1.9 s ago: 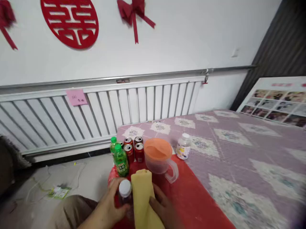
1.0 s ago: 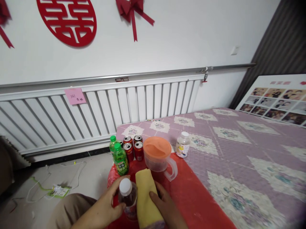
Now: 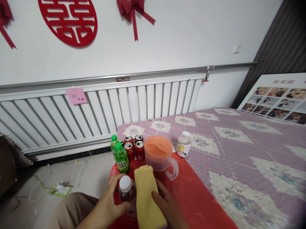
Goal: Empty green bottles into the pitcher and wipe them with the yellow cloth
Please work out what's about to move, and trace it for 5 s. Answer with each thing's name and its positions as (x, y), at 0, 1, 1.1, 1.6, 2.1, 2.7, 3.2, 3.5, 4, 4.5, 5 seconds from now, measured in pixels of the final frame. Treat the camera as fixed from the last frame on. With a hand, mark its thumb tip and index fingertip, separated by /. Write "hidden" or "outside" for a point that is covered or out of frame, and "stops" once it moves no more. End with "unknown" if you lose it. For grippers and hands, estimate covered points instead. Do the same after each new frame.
right hand: (152, 190)/(148, 177) (150, 187)/(148, 178) (150, 188)/(148, 179) (152, 189)/(148, 178) (152, 189)/(148, 176) (151, 188)/(148, 177) (149, 188)/(147, 179) (149, 189)/(147, 177) (149, 196)/(146, 181) (149, 194)/(146, 182) (150, 192)/(146, 178)

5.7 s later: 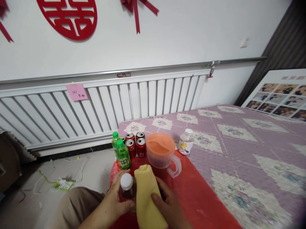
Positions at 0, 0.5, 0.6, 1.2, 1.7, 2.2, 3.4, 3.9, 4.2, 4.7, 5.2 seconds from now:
left hand: (134, 201)/(129, 171) (129, 200)/(128, 172) (128, 200)/(129, 172) (129, 196)/(125, 170) (124, 199)/(130, 174) (129, 199)/(131, 175) (128, 203)/(132, 174) (128, 197)/(128, 169) (128, 196)/(126, 169) (128, 199)/(130, 172) (132, 198)/(130, 175)

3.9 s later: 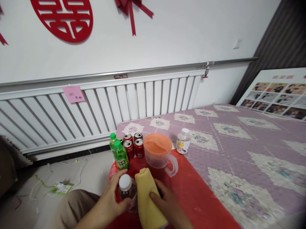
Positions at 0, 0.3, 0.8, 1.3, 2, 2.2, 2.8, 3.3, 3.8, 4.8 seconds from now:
folded yellow cloth: (149, 198) (148, 199) (148, 196) (150, 196) (151, 195) (151, 195) (149, 195) (148, 192) (148, 202) (149, 200)
left hand: (126, 198)/(125, 170) (126, 197)/(124, 170) (126, 200)/(128, 173) (130, 199)/(128, 175) (131, 203)/(133, 177) (131, 202)/(134, 176) (127, 203)/(129, 174) (126, 204)/(131, 175) (126, 203)/(130, 175) (125, 203)/(133, 174)
right hand: (150, 193)/(145, 180) (148, 192)/(145, 180) (149, 186)/(146, 177) (151, 186)/(147, 177) (153, 186)/(148, 177) (152, 185)/(146, 178) (151, 187)/(146, 177) (149, 181)/(146, 177) (150, 198)/(142, 186) (150, 193)/(145, 182)

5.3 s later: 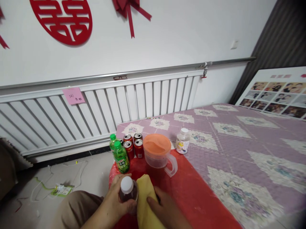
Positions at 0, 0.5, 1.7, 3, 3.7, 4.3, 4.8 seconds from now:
folded yellow cloth: (148, 204) (147, 201) (152, 193) (147, 198) (143, 196) (148, 195) (148, 195)
left hand: (133, 201)/(131, 176) (128, 202)/(129, 174) (124, 205)/(130, 176) (129, 200)/(124, 170) (126, 198)/(122, 171) (127, 197)/(124, 171) (125, 200)/(127, 173)
right hand: (149, 197)/(145, 193) (149, 191)/(150, 171) (154, 181)/(150, 173) (149, 189)/(144, 182) (146, 190)/(143, 177) (149, 186)/(147, 176) (148, 184)/(146, 179)

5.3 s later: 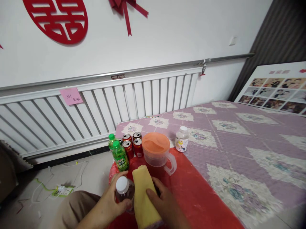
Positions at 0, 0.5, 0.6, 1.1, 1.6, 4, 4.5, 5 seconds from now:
folded yellow cloth: (145, 197) (148, 199) (147, 198) (148, 197) (147, 196) (148, 197) (150, 195) (148, 202)
left hand: (130, 198)/(127, 172) (128, 201)/(126, 172) (129, 202)/(125, 172) (122, 202)/(126, 172) (127, 199)/(126, 174) unknown
right hand: (147, 188)/(144, 178) (149, 190)/(146, 182) (149, 188)/(146, 179) (148, 187)/(145, 179) (149, 186)/(146, 176) (149, 187)/(146, 178) (150, 183)/(147, 178) (150, 197)/(142, 187)

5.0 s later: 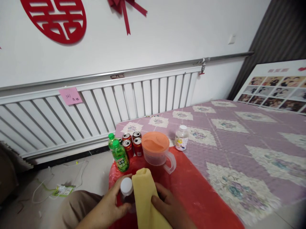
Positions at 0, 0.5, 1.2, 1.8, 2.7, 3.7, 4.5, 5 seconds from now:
folded yellow cloth: (148, 200) (153, 207) (152, 197) (150, 195) (143, 195) (150, 199) (192, 211) (188, 209)
left hand: (126, 205)/(131, 176) (127, 206)/(132, 178) (129, 201)/(126, 175) (126, 203)/(128, 173) (123, 198)/(128, 174) (123, 200)/(127, 172) (128, 197)/(127, 175) (128, 197)/(127, 177)
right hand: (150, 195)/(142, 185) (159, 208)/(149, 194) (152, 187)/(147, 180) (151, 184)/(147, 179) (147, 187)/(144, 178) (150, 191)/(147, 187) (193, 200)/(186, 188) (190, 199)/(189, 185)

